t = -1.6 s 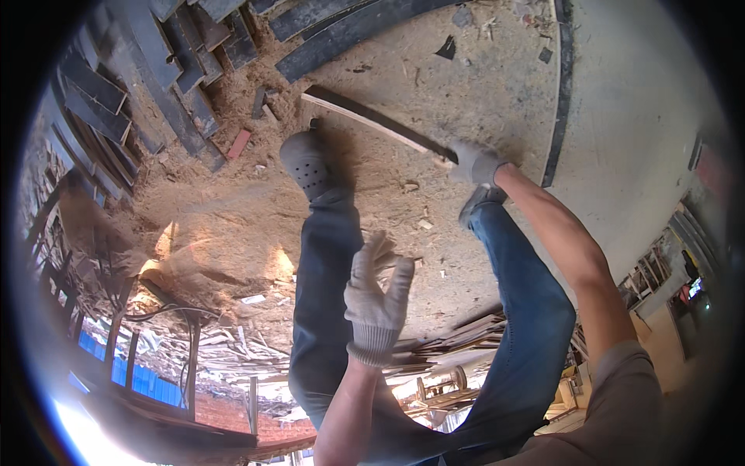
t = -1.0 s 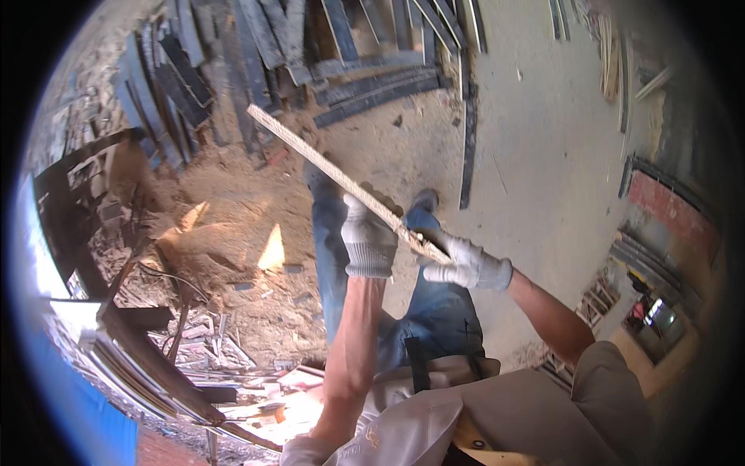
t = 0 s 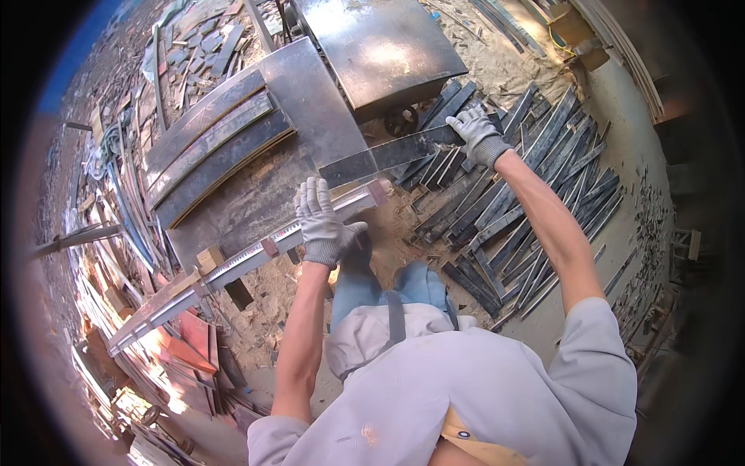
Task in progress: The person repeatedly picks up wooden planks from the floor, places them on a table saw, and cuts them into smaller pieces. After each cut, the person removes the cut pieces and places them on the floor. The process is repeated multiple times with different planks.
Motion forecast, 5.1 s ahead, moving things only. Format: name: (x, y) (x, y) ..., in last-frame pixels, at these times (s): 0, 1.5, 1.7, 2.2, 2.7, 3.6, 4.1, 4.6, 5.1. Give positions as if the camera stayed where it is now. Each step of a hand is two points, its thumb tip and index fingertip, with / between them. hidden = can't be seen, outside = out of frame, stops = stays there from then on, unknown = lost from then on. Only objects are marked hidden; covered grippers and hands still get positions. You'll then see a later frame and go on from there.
short black plank with a chipped edge: (390, 155) (359, 37) (370, 42) (332, 71) (328, 45) (374, 69) (339, 105) (319, 66) (373, 73)
small black cut plank pieces: hidden (282, 15) (281, 19) hidden hidden (261, 53) (230, 2) stops
left hand: (364, 226)/(321, 179) (281, 82)/(273, 59) (285, 90)/(276, 64) (301, 116)/(289, 75) (286, 87)/(282, 54) (259, 115)/(241, 107) (331, 137)/(310, 103) (308, 94)/(293, 65) (304, 79)/(286, 50)
right hand: (466, 142)/(450, 120) (395, 41)/(384, 23) (411, 53)/(406, 30) (370, 74)/(355, 55) (367, 48)/(350, 32) (405, 85)/(400, 63) (369, 106)/(355, 87) (348, 65)/(339, 52) (374, 69)/(383, 69)

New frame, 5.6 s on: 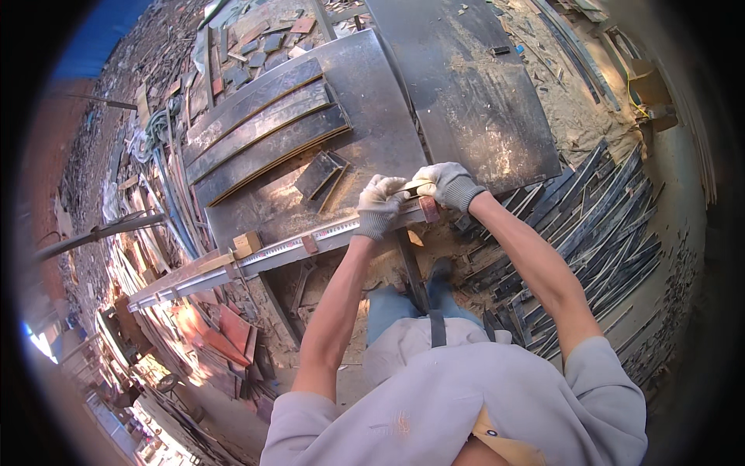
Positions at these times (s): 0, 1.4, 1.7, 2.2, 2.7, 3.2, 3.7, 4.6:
long black plank with white specks: hidden (518, 382) (518, 382) (518, 382) (495, 370) (504, 395) (530, 386) (528, 350)
left hand: (404, 193)/(395, 175) (478, 284)/(473, 269) (467, 317)/(460, 305) (469, 360)/(463, 355) (493, 367)/(486, 363) (501, 393)/(496, 374) (521, 413)/(521, 404) (488, 357)/(480, 350)
right hand: (416, 192)/(414, 176) (632, 463)/(639, 454) (526, 401)/(531, 396) (475, 390)/(476, 392) (469, 364)/(475, 371) (449, 411)/(455, 409) (514, 390)/(518, 388) (493, 337)/(508, 323)

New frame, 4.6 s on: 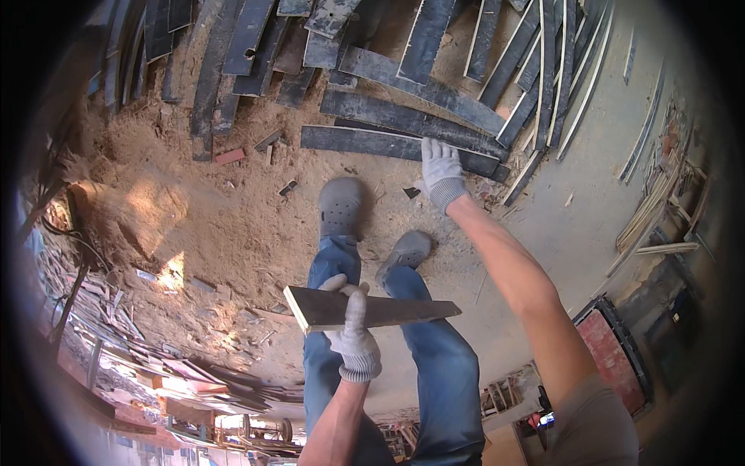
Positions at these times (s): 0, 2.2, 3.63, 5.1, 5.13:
long black plank with white specks: (372, 310) (411, 286) outside hidden hidden
dusty grey-black plank: (421, 89) (421, 89) (461, 269) hidden hidden
smooth black plank: (413, 118) (417, 212) (381, 381) outside outside
black plank with a reddish-brown edge: hidden (409, 222) (378, 365) outside outside
scuffed black plank: (398, 146) (404, 229) (378, 429) outside outside
left hand: (358, 294)/(337, 278) (335, 263)/(330, 253) (309, 344)/(310, 313) outside outside
right hand: (419, 180)/(428, 135) (445, 270)/(426, 239) (481, 235)/(497, 192) unknown

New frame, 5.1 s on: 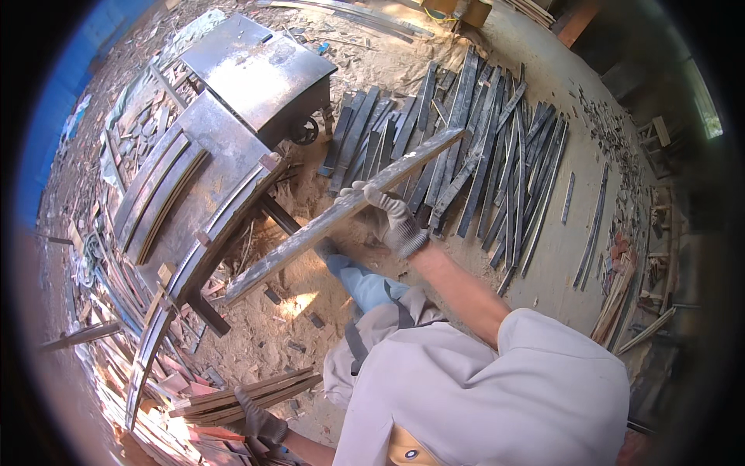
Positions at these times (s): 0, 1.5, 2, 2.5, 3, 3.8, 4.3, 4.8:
long black plank with white specks: (250, 407) (188, 335) (155, 302) (170, 256) (158, 262) (174, 309) (157, 270) (173, 346)
dusty grey-black plank: (346, 207) (243, 227) (206, 240) (219, 214) (219, 214) hidden hidden hidden
smooth black plank: (247, 387) (165, 288) (136, 247) (177, 214) (184, 100) (240, 252) (197, 203) (197, 203)
black plank with a reddish-brown edge: (247, 394) (180, 313) (148, 275) (166, 221) (151, 228) (159, 283) (153, 239) (284, 156)
scuffed black plank: (249, 401) (195, 335) (165, 304) (181, 254) (169, 257) (180, 303) (167, 266) (182, 343)
left hand: (233, 380)/(208, 392) (194, 313)/(176, 319) (174, 283)/(154, 287) (206, 244)/(186, 230) (187, 242)/(161, 247) (192, 285)/(171, 287) (154, 239)/(143, 238) (167, 317)/(150, 326)
right hand: (373, 188)/(357, 185) (233, 225)/(249, 234) (217, 245)/(220, 235) (251, 298)/(226, 278) (241, 132)/(242, 96) (249, 247)/(241, 243) (211, 286)/(195, 270) (306, 128)/(304, 130)

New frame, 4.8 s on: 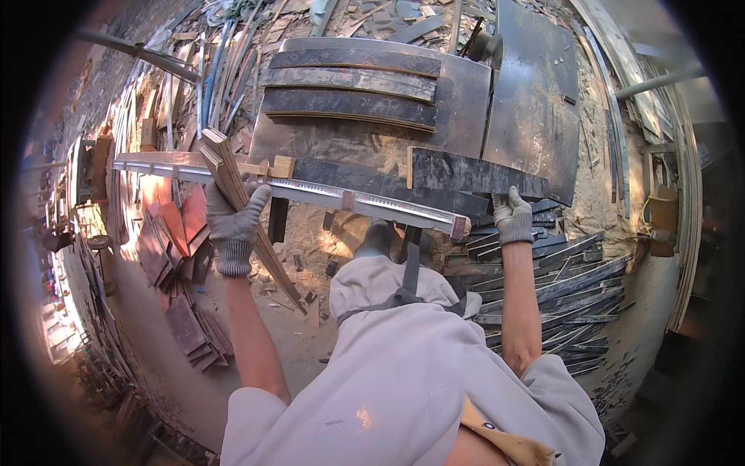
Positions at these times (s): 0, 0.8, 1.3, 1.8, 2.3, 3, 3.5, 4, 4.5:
long black plank with white specks: (242, 216) (258, 217) (301, 178) (237, 127) (283, 182) (375, 189) (382, 187) (424, 196) (422, 191)
black plank with a reddish-brown edge: (477, 175) (400, 190) (394, 181) stops
scuffed black plank: (249, 210) (265, 210) (312, 172) (494, 185) (546, 190) (545, 174) (541, 150) stops
left hand: (262, 188)/(237, 173) (288, 203)/(261, 188) (343, 199)/(317, 158) (222, 65)/(244, 26) (98, 152)/(126, 114) (265, 141)/(273, 136) (278, 163)/(273, 166) (409, 196)/(405, 174) (384, 191)/(377, 173)
right hand: (514, 186)/(511, 182) (401, 198)/(400, 200) (363, 211)/(369, 189) (461, 191)/(462, 168) (550, 200)/(549, 194) (561, 205)/(558, 200) (512, 216)/(508, 218) (544, 226)/(541, 228) (486, 233)/(494, 194)

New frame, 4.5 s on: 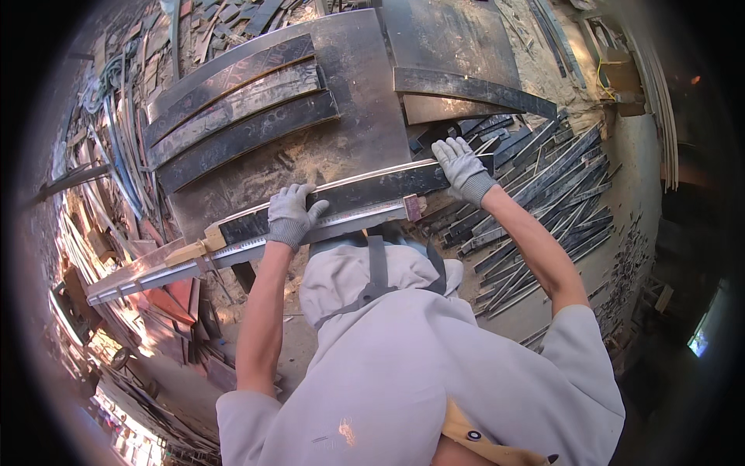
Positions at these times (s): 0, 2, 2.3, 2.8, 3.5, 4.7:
long black plank with white specks: (361, 193) (363, 264) (353, 259) (326, 258) (341, 244) (341, 244)
black plank with a reddish-brown edge: (355, 179) (355, 179) (355, 179) (355, 179) (338, 167) (338, 93)
scuffed black plank: (477, 89) (477, 89) (477, 89) (477, 89) (477, 89) (496, 58)
left hand: (326, 203)/(310, 187) (345, 279)/(343, 248) (337, 275)/(333, 253) (317, 277)/(299, 257) (337, 207)/(323, 191) (309, 121)/(298, 114)
right hand: (448, 187)/(439, 145) (463, 234)/(445, 204) (472, 233)/(459, 211) (440, 216)/(447, 191) (413, 181)/(421, 174) (459, 89)/(481, 76)

